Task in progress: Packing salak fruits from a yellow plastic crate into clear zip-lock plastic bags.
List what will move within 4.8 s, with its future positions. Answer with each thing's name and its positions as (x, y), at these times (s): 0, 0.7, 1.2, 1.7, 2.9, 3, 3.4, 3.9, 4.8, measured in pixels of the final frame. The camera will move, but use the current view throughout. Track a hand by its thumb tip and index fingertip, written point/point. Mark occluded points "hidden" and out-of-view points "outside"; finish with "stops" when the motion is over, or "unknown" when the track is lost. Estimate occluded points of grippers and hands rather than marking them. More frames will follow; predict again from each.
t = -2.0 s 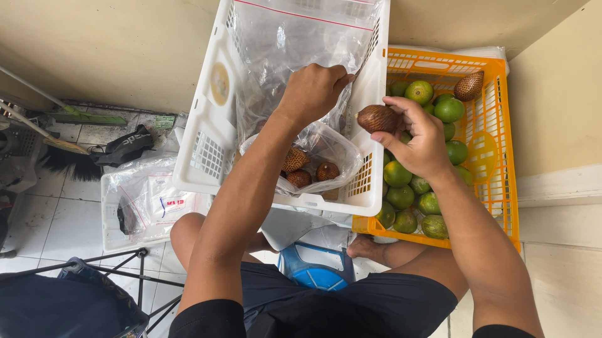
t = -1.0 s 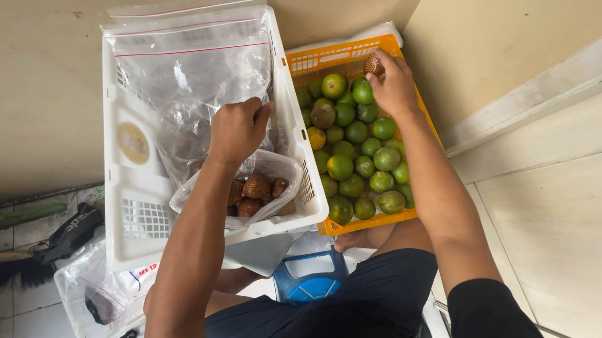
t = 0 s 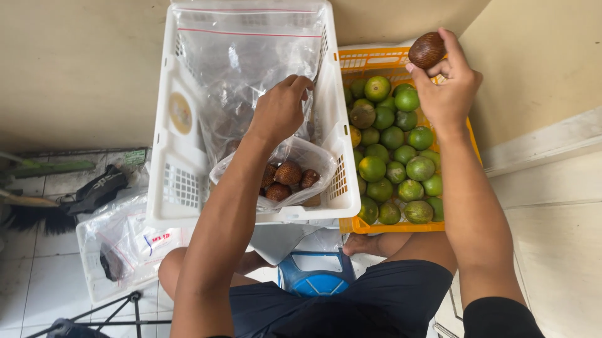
brown salak fruit: (427, 50) (289, 159) (273, 188) hidden hidden hidden hidden hidden hidden
clear zip-lock bag of salak: (279, 176) (270, 176) (259, 171) (253, 160) (257, 161) (258, 159) (265, 159) (252, 163) (261, 167)
left hand: (286, 104)/(309, 90) (241, 135)/(235, 123) (224, 152)/(218, 150) (196, 136)/(184, 129) (184, 165)/(180, 140) (189, 161)/(182, 137) (217, 171)/(210, 162) (183, 168)/(175, 162) (198, 171)/(202, 160)
right hand: (410, 64)/(440, 31) (282, 169)/(275, 145) (247, 159)/(237, 138) (304, 159)/(297, 152) (318, 142)/(312, 119) (319, 145)/(309, 125) (322, 143)/(313, 125) (317, 143)/(310, 130) (328, 138)/(335, 145)

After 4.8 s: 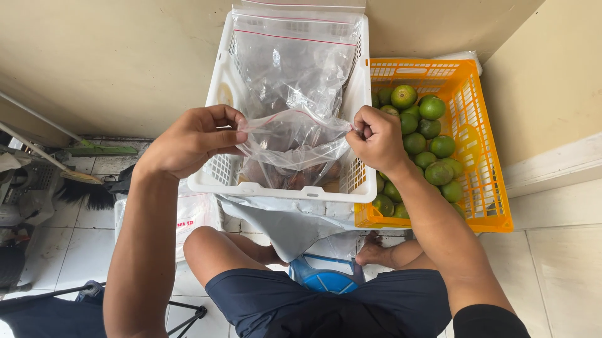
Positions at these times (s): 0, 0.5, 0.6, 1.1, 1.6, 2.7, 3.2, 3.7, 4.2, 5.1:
clear zip-lock bag of salak: (293, 148) (297, 150) (295, 150) (297, 145) (297, 140) (293, 141) (291, 144) (285, 146) (287, 149) (286, 132)
left hand: (244, 135)/(247, 129) (236, 129)/(224, 133) (221, 130)/(216, 132) (235, 123)/(234, 116) (216, 126)/(224, 122) (231, 118)/(220, 94) (193, 117)/(192, 100) (159, 113)/(181, 118) (161, 126)/(185, 133) (165, 94)/(193, 61)
right hand: (355, 129)/(360, 135) (369, 122)/(371, 121) (371, 122)/(373, 121) (365, 127)/(358, 118) (381, 128)/(361, 114) (371, 125)/(369, 101) (403, 115)/(391, 83) (402, 120)/(383, 91) (387, 109)/(393, 104) (379, 127)/(382, 102)

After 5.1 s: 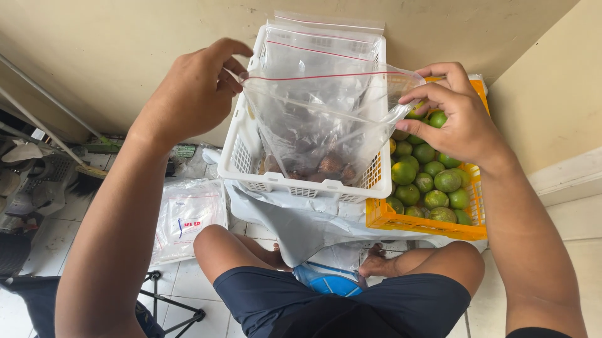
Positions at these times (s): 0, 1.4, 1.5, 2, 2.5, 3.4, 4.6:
clear zip-lock bag of salak: (320, 124) (323, 130) (323, 131) (314, 110) (309, 109) (313, 129) (312, 132)
left hand: (224, 83)/(250, 58) (244, 91)/(243, 90) (244, 89)/(244, 83) (228, 38)/(232, 33) (240, 42)/(243, 24) (314, 167)/(308, 122) (296, 104)/(282, 114)
right hand: (400, 127)/(404, 104) (438, 108)/(442, 104) (437, 106)/(440, 86) (425, 71)/(409, 55) (320, 151)/(321, 147) (332, 176)/(314, 123) (343, 96)/(340, 88)

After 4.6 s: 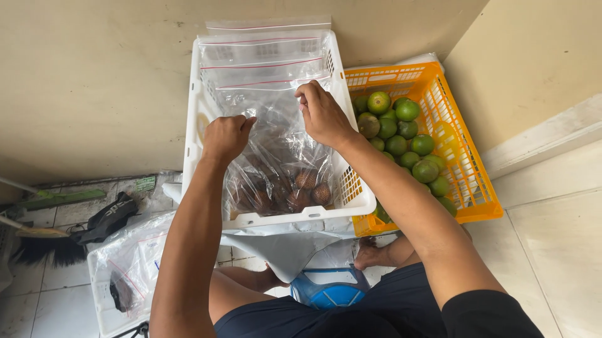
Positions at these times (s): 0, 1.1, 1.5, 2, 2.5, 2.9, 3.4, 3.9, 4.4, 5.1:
empty clear zip-lock bag: hidden hidden hidden hidden hidden hidden (398, 66) (398, 63) (400, 56) (459, 31)
left hand: (253, 121)/(240, 134) (247, 125)/(254, 130) (329, 57)/(327, 56) (366, 62)/(359, 66) (366, 75)/(360, 74) (356, 73)/(353, 82) (370, 73)/(363, 74) (370, 69)/(371, 72) (385, 56)/(387, 59) (457, 29)/(456, 35)
right hand: (303, 106)/(298, 97) (404, 125)/(405, 102) (395, 129)/(396, 105) (394, 133)/(393, 110) (395, 136)/(394, 112) (393, 138)/(391, 116) (393, 139)/(392, 116) (392, 138)/(391, 116) (392, 137)/(392, 116) (391, 136)/(391, 111)

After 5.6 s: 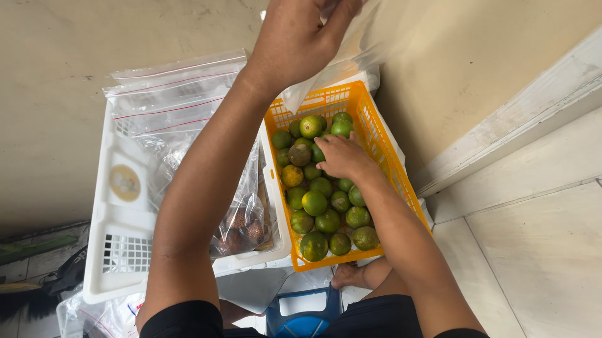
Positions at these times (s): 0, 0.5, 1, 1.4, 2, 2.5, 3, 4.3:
empty clear zip-lock bag: (350, 58) (339, 55) (217, 97) (111, 113) (153, 189) (307, 158) (301, 157) (288, 169)
right hand: (318, 165)/(316, 137) (313, 141)/(321, 115) (310, 150)/(315, 128) (314, 146)/(319, 129) (329, 125)/(331, 124) (334, 120)/(317, 134) (311, 137)/(316, 154) (296, 161)/(305, 170)

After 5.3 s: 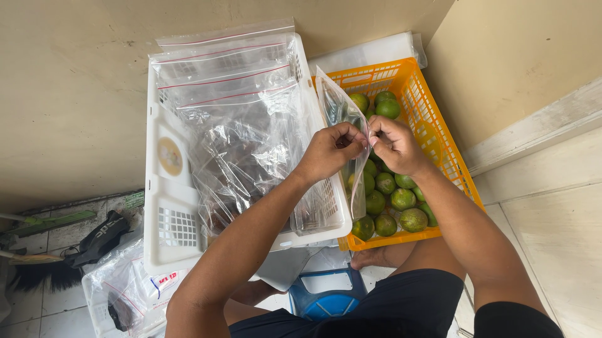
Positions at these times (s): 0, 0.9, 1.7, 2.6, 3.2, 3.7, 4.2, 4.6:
empty clear zip-lock bag: (342, 141) (349, 130) (348, 130) (342, 121) (327, 116) (320, 107) (324, 108) (341, 127)
left hand: (364, 145)/(363, 143) (366, 136)/(368, 143) (359, 135)/(358, 144) (360, 133)/(361, 133) (358, 128)/(351, 121) (364, 132)/(358, 120) (358, 120)/(359, 123) (361, 128)/(355, 133)
right hand: (369, 136)/(373, 144) (378, 127)/(380, 134) (366, 132)/(369, 145) (364, 131)/(367, 131) (359, 135)/(362, 123) (362, 134)/(366, 120) (361, 137)/(365, 121) (365, 133)/(361, 128)

